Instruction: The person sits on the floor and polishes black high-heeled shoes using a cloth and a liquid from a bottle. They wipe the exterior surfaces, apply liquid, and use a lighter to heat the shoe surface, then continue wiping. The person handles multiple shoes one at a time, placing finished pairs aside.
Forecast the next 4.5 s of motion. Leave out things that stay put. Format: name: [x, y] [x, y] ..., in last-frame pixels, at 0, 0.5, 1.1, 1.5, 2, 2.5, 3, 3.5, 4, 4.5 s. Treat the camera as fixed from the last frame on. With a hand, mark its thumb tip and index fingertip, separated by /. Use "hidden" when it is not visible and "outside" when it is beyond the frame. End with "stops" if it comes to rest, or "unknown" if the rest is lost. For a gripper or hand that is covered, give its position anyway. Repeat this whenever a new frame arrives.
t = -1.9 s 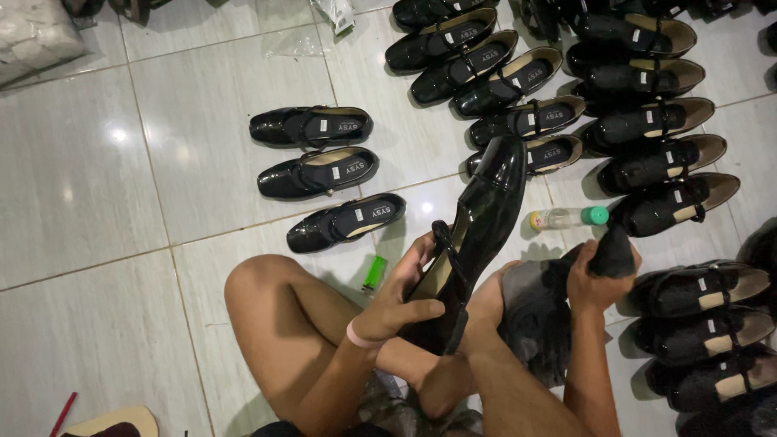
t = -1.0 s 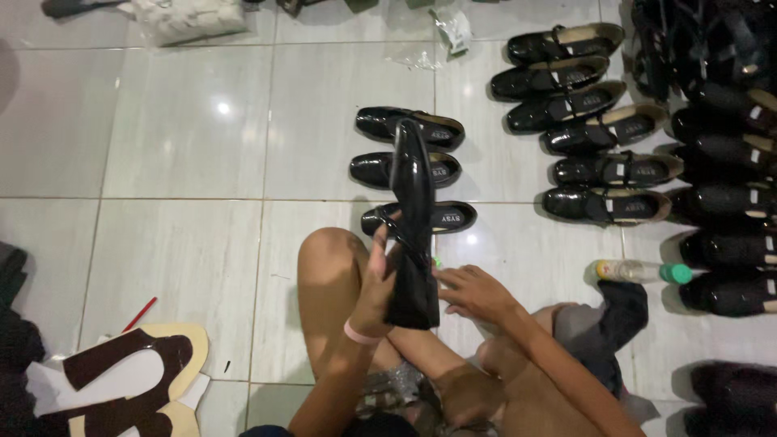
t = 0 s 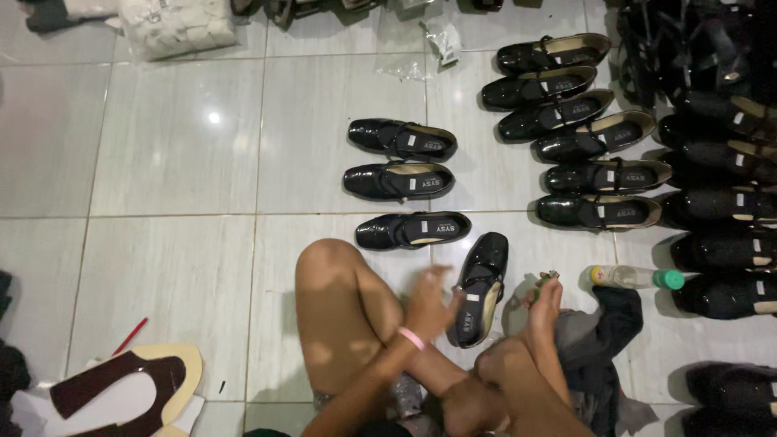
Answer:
black patent strap shoe: [413, 229] [456, 245] [555, 324] [560, 299] [562, 298] [578, 298] [568, 326] [501, 273] [477, 241] [477, 241]
black patent strap shoe: [398, 181] [398, 181] [398, 181] [398, 181] [398, 181] [398, 181] [398, 181] [398, 181] [398, 181] [430, 200]
green lighter: [543, 282] [549, 282] [646, 338] [654, 307] [655, 301] [672, 308] [697, 358] [619, 298] [598, 302] [608, 304]
left hand: [458, 291]/[438, 256] [397, 236]/[405, 213] [421, 274]/[429, 247] [454, 331]/[452, 268] [445, 334]/[436, 293] [451, 340]/[445, 268] [431, 274]/[439, 314] [406, 283]/[410, 239] [403, 199]/[370, 157] [416, 205]/[412, 212]
right hand: [548, 280]/[544, 276] [538, 274]/[528, 264] [600, 333]/[595, 305] [588, 293]/[608, 287] [589, 289]/[609, 285] [599, 301]/[613, 284] [585, 352]/[628, 333] [559, 282]/[580, 269] [554, 290]/[555, 284] [554, 292]/[570, 294]

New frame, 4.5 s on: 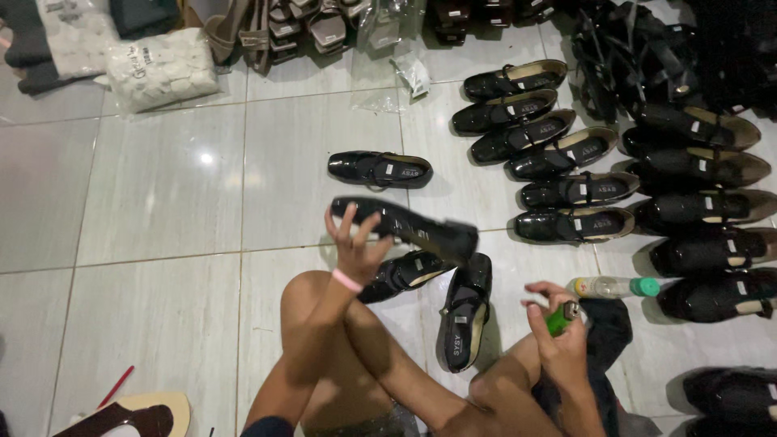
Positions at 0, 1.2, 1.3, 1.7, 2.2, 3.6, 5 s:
black patent strap shoe: [406, 228] [434, 329] [434, 330] [479, 291] [478, 279] [390, 229] [390, 229]
black patent strap shoe: [380, 170] [380, 170] [380, 170] [380, 170] [380, 170] [459, 271] [522, 312]
green lighter: [562, 318] [587, 381] [586, 381] [586, 272] [562, 245] [573, 334] [621, 309]
left hand: [392, 234]/[389, 241] [400, 312]/[391, 321] [403, 310]/[393, 320] [448, 334]/[431, 290] [452, 337]/[436, 287] [423, 256]/[418, 260] [462, 325]/[457, 330]
right hand: [530, 309]/[546, 309] [520, 384]/[565, 360] [519, 381]/[564, 357] [567, 265]/[548, 262] [551, 234]/[532, 237] [512, 353]/[564, 327] [579, 302]/[582, 279]

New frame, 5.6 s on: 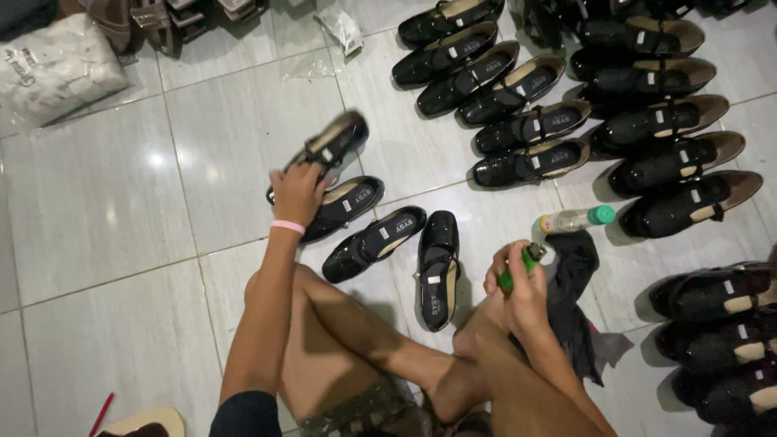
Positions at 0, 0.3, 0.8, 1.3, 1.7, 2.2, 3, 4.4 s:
black patent strap shoe: [437, 269] [437, 269] [448, 258] [449, 261] [455, 261] [456, 256] [398, 278] [421, 315]
black patent strap shoe: [323, 154] [321, 172] stops
green lighter: [520, 266] [528, 283] [518, 276] [520, 302] [518, 308] [521, 287] [520, 315] [481, 301]
left hand: [330, 186]/[322, 175] [424, 273]/[402, 255] [447, 268]/[455, 260] [457, 277]/[472, 252] [459, 281]/[469, 263] [459, 292]/[453, 244] [391, 273]/[416, 238] [438, 274]/[422, 258]
right hand: [515, 249]/[508, 260] [529, 262]/[519, 274] [496, 277]/[504, 271] [479, 311]/[499, 290] [474, 321]/[497, 296] [520, 292]/[506, 283] [513, 315]/[498, 307] [495, 298]/[505, 322]

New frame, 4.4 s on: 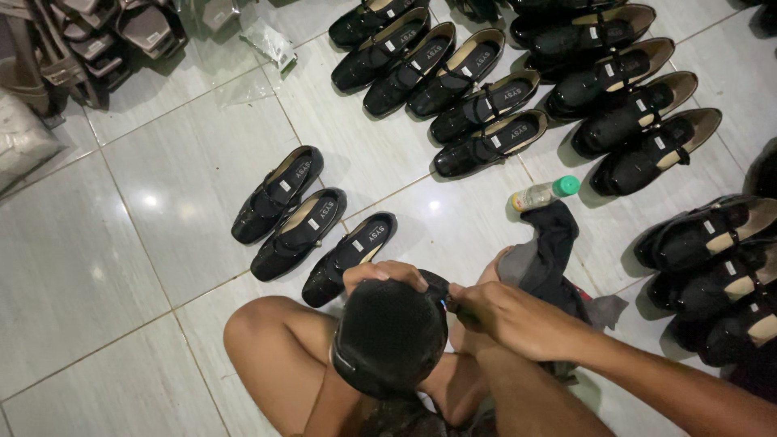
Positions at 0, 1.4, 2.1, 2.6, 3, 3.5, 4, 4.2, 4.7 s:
black patent strap shoe: [391, 334] [400, 303] [396, 295] [399, 297] [407, 300] [391, 275] [410, 277] [420, 280] [424, 299]
green lighter: [454, 302] [449, 307] [450, 307] [450, 309] [454, 310] [454, 288] [457, 265] [462, 256] [462, 256]
left hand: [400, 289]/[383, 274] [410, 322]/[401, 271] [408, 319]/[409, 271] [401, 321]/[409, 272] [408, 317]/[405, 265] [406, 311]/[400, 259] [424, 304]/[415, 251] [435, 313]/[423, 248] [433, 348]/[438, 280]
right hand: [466, 297]/[482, 319] [453, 312]/[467, 331] [459, 327]/[446, 317] [455, 321]/[451, 321] [460, 338]/[455, 317] [459, 265]/[473, 304] [449, 280]/[447, 257] [455, 312]/[454, 291] [461, 344]/[462, 334]

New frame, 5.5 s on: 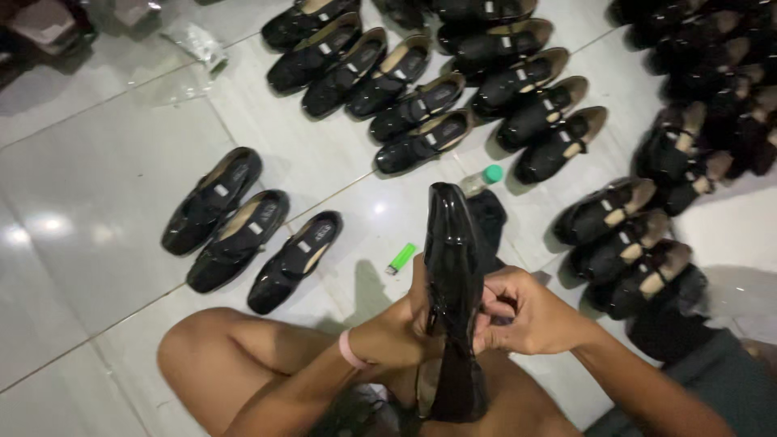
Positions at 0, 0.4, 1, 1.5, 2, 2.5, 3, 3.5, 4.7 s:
black patent strap shoe: [452, 301] [492, 279] [503, 264] [517, 269] [501, 275] [506, 266] [463, 242] [394, 304] hidden
black patent strap shoe: [295, 261] [295, 261] [295, 261] [295, 261] [295, 261] [295, 261] [295, 261] [298, 264] [375, 295]
left hand: [468, 340]/[450, 243] [489, 329]/[512, 257] [484, 318]/[509, 262] [506, 332]/[500, 226] [478, 336]/[506, 271] [492, 332]/[489, 235] [466, 285]/[433, 210] [299, 294]/[267, 257] [329, 368]/[342, 286]
right hand: [473, 338]/[509, 314] [514, 328]/[560, 311] [522, 332]/[541, 320] [526, 331]/[550, 327] [525, 344]/[573, 342] [529, 331]/[551, 333] [505, 302]/[503, 271] [421, 307]/[411, 283] [490, 280]/[458, 200]

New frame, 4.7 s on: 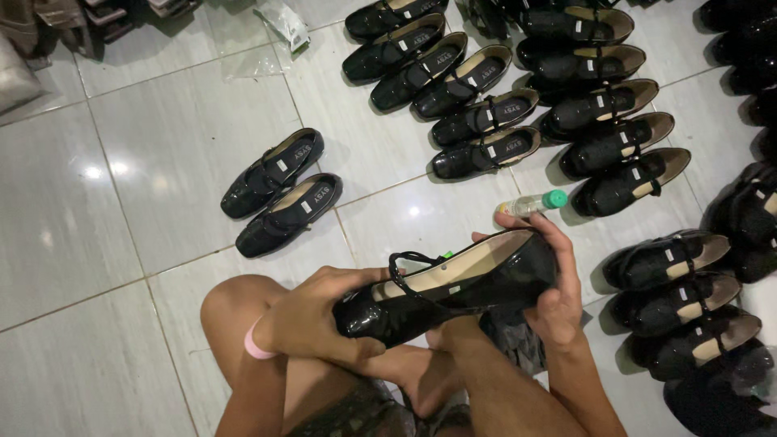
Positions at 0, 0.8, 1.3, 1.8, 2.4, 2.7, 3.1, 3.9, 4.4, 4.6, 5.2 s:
black patent strap shoe: [447, 289] [455, 266] [393, 268] [391, 253] [397, 240] [397, 241] [409, 247] [411, 247] [405, 244] [422, 266] [456, 311]
green lighter: [447, 256] [442, 264] [438, 268] [467, 256] [483, 278] [481, 270] [451, 280] [447, 279] [452, 267] [451, 257] hidden
left hand: [373, 350]/[396, 275] [424, 320]/[421, 258] [396, 274]/[382, 243] [416, 280]/[398, 254] [424, 279]/[409, 261] [424, 278]/[408, 263] [431, 283]/[419, 274] [427, 281]/[422, 274] [426, 283]/[414, 261] [429, 288]/[411, 255] [424, 310]/[432, 268]
right hand: [557, 299]/[529, 213] [473, 269]/[485, 216] [440, 282]/[429, 258] [471, 247]/[456, 246] [465, 270]/[460, 268] [468, 263]/[460, 259] [452, 255]/[450, 284] [458, 256]/[446, 286] [462, 239]/[447, 275] [444, 259]/[446, 257] [463, 284]/[454, 220]

